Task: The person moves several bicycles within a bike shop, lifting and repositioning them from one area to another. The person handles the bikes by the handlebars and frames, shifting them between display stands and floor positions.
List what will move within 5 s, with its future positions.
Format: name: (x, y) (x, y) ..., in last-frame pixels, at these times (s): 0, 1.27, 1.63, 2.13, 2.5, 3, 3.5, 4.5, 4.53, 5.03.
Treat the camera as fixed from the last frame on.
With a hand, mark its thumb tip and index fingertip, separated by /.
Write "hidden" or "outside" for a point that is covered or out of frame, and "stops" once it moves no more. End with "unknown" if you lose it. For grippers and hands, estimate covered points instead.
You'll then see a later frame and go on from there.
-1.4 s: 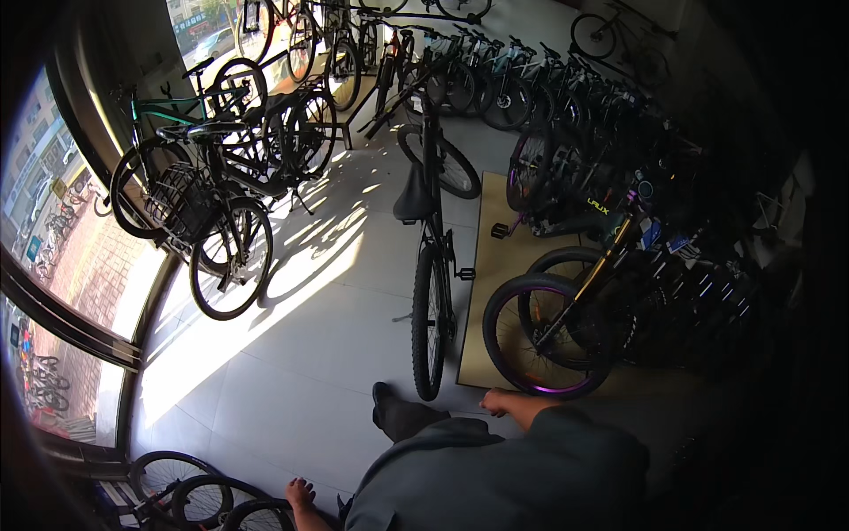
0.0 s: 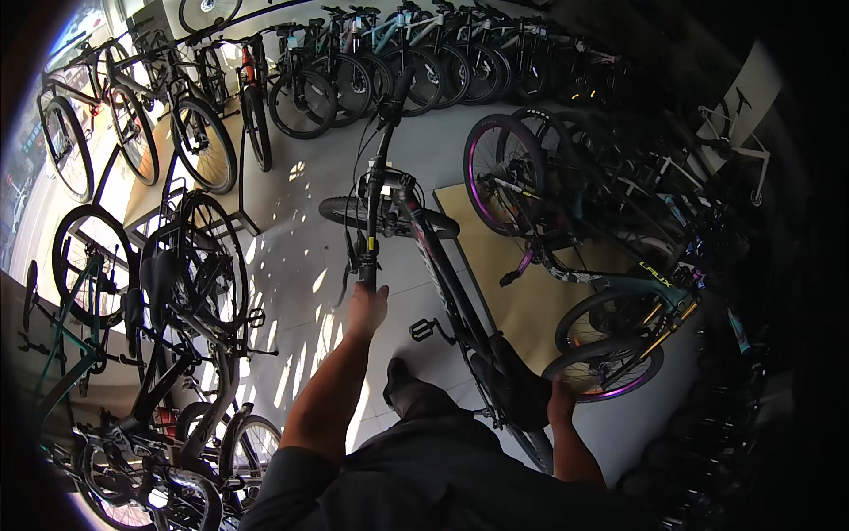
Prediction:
gray mountain bike with red decals: (451, 285) (391, 146) (399, 130) (401, 119) (406, 106) (411, 94) (426, 89) (486, 76) (488, 76) (515, 77)
left hand: (383, 287)/(366, 289) (320, 95)/(307, 96) (337, 65)/(326, 64) (365, 42)/(362, 40) (382, 34)/(381, 32) (404, 31)/(406, 27) (439, 32)/(444, 29) (509, 33)/(513, 32) (511, 33)/(515, 32) (535, 39)/(536, 39)
right hand: (556, 377)/(553, 378) (394, 102)/(395, 116) (396, 91)/(394, 104) (412, 161)/(424, 175) (402, 144)/(405, 160) (385, 129)/(383, 140) (391, 89)/(390, 99) (453, 73)/(450, 78) (455, 73)/(452, 78) (481, 72)/(479, 79)

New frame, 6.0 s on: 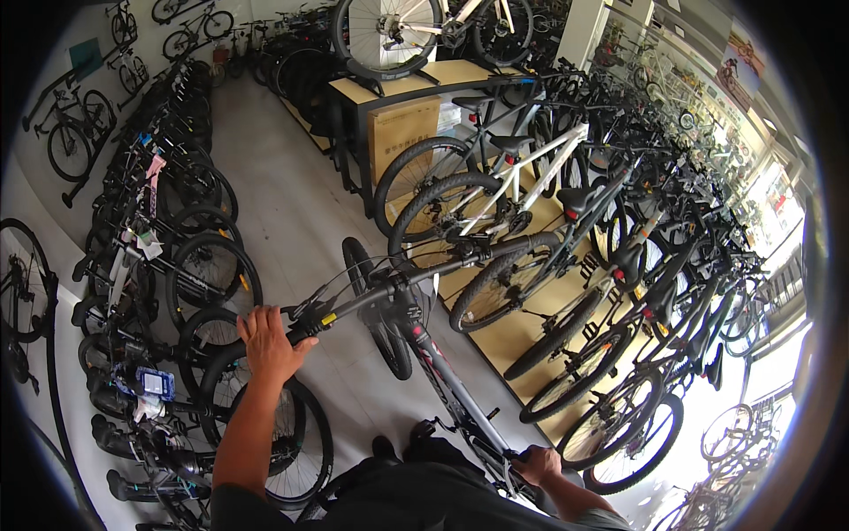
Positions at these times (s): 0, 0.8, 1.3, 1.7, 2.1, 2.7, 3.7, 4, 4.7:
gray mountain bike with red decals: (458, 392) (390, 285) (345, 240) (331, 251) (328, 264) (322, 285) (342, 290) (362, 306) (425, 369)
left hand: (312, 344)/(274, 307) (254, 233)/(243, 210) (234, 207)/(228, 198) (235, 215)/(223, 209) (243, 241)/(231, 237) (236, 268)/(217, 266) (347, 310)/(331, 288) (354, 315)/(340, 289) (467, 444)/(461, 432)
right hand: (511, 464)/(525, 460) (430, 346)/(447, 346) (373, 279)/(389, 273) (490, 282)/(530, 282) (686, 389)/(704, 447) (689, 373)/(707, 412) (619, 503)/(638, 525) (637, 497)/(657, 511) outside

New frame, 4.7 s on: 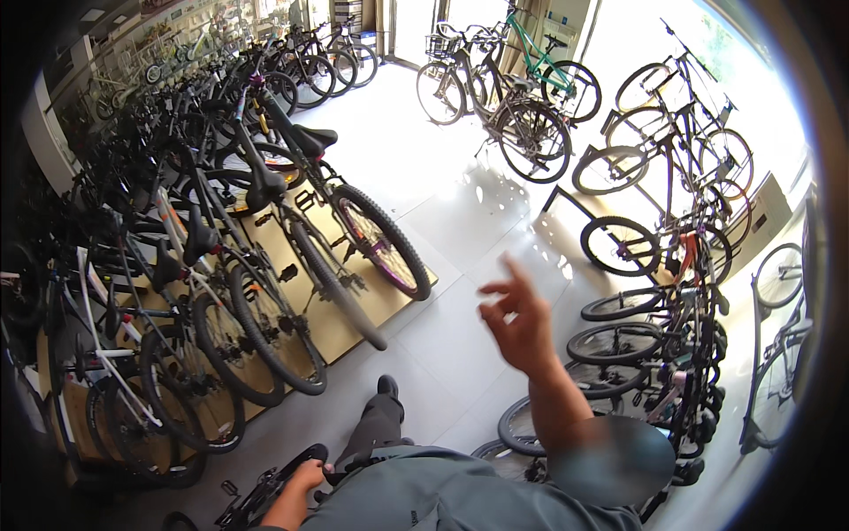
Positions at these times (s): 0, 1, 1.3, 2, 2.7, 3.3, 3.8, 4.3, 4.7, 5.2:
teal mountain bike with purple rims: (312, 179) (317, 170) (321, 168) (318, 172) (312, 146) (299, 149) (293, 140) (305, 119) (314, 107) (340, 91)
left hand: (330, 466)/(323, 464) (386, 252)/(364, 253) (387, 256)/(363, 261) (390, 272)/(369, 281) (367, 210)/(359, 229) (288, 184)/(284, 209) (312, 196)/(316, 228) (332, 177)/(331, 189) (327, 142)/(328, 149) (358, 133)/(360, 140)
right hand: (482, 309)/(507, 261) (550, 355)/(549, 355) (556, 297)/(558, 301) (498, 154)/(507, 152) (480, 120)/(487, 120) (408, 96)/(415, 96) (341, 86)/(340, 81) (291, 52)/(289, 50) (326, 56)/(326, 55) (367, 68)/(367, 68)

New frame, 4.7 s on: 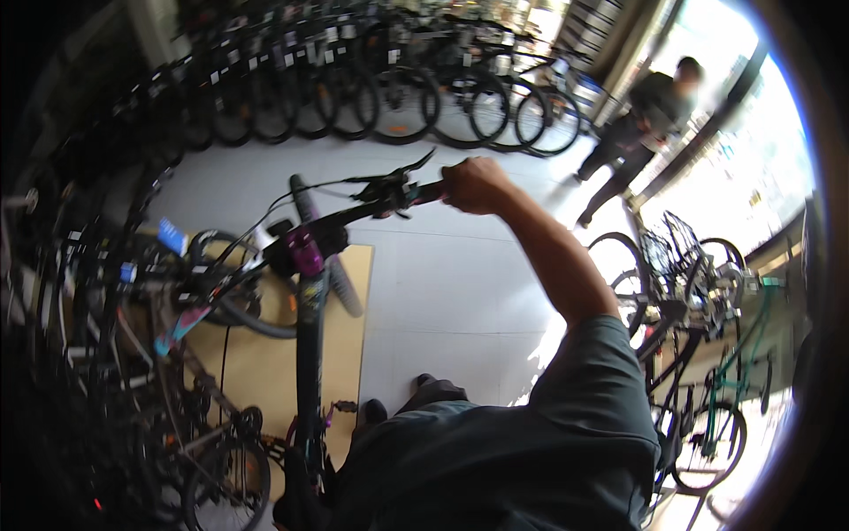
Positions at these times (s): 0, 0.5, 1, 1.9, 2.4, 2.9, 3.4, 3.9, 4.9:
teal mountain bike with purple rims: (309, 365) (373, 368) (432, 397) (460, 399) (459, 406) (460, 371) (466, 342) (482, 310) (493, 234)
left hand: (269, 478)/(288, 452) (333, 486)/(351, 461) outside/(419, 516) outside/(449, 510) (427, 513)/(431, 495) (410, 486)/(415, 465) (417, 459)/(423, 441) (457, 410)/(454, 402) (503, 452)/(509, 450)
right hand: (450, 196)/(456, 188) (517, 290)/(520, 282) (571, 303)/(576, 292) (564, 364)/(567, 323) (562, 336)/(563, 283) (557, 289)/(564, 269) (556, 279)/(561, 268) (567, 231)/(567, 225) (569, 168)/(570, 167)

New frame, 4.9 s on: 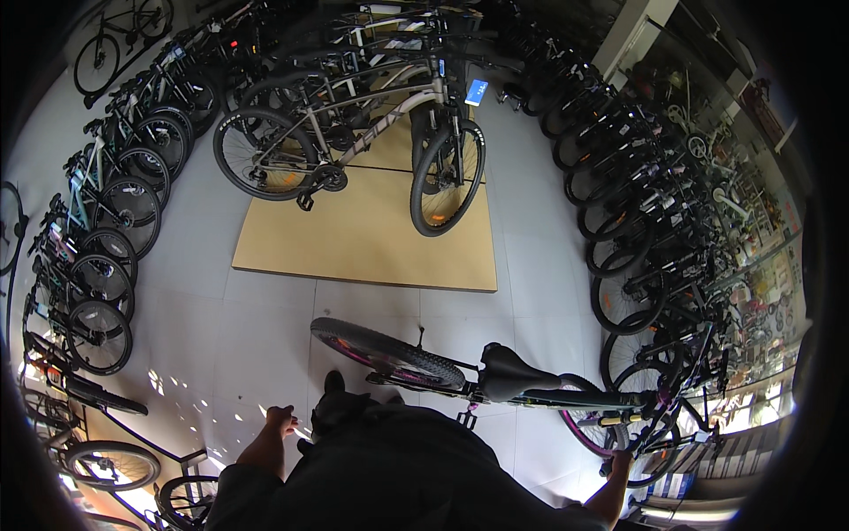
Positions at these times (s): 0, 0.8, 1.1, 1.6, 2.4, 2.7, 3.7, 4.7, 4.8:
teal mountain bike with purple rims: (531, 392) (535, 399) (534, 400) (519, 394) (480, 376) (479, 370) (500, 79) stops
silver-gray mountain bike: (358, 139) (358, 139) (358, 139) (358, 139) (358, 139) (358, 139) (366, 138) (380, 168) (377, 172)
left hand: (291, 406)/(292, 414) (296, 399)/(295, 406) (288, 399)/(288, 407) (268, 439)/(270, 446) (216, 396)/(218, 400) (203, 328)/(202, 341) (268, 96)/(273, 105) (232, 152)/(241, 155) (233, 155)/(242, 159)
right hand: (615, 447)/(615, 449) (622, 423)/(640, 421) (545, 358)/(565, 352) (502, 356)/(522, 350) (397, 354)/(412, 350) (388, 340)/(400, 349) (437, 102)/(439, 109) (465, 116)/(459, 125) (474, 116)/(465, 124)

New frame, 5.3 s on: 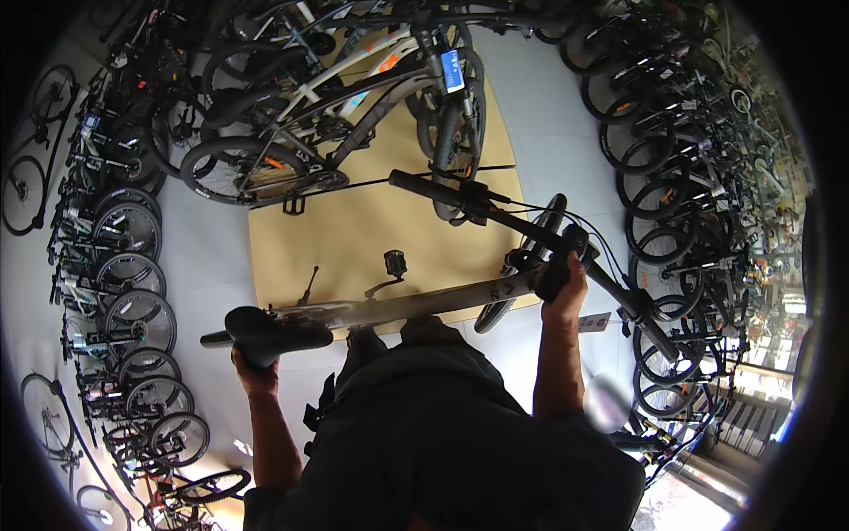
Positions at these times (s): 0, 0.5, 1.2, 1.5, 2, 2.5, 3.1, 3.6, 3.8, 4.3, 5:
dark gray mountain bike with blue tag: (338, 133) (338, 133) (338, 133) (338, 133) (338, 133) (343, 131) (357, 176) (380, 189) (391, 194) (407, 192) (377, 185)
left hand: (232, 348)/(242, 336) (229, 324)/(243, 315) (227, 332)/(239, 322) (228, 331)/(240, 322) (234, 334)/(244, 322) (238, 261)/(225, 261) (224, 181)/(234, 181) (236, 207)/(243, 203) (250, 212)/(256, 211) (243, 213)/(251, 212) (234, 283)/(221, 285)
right hand: (574, 255)/(554, 245) (578, 221)/(554, 211) (571, 246)/(554, 232) (572, 247)/(552, 248) (520, 107)/(544, 105) (546, 64)/(552, 51) (592, 181)/(599, 167) (618, 205)/(619, 195) (628, 210)/(634, 196) (632, 189)/(636, 175) (565, 176)/(575, 155)

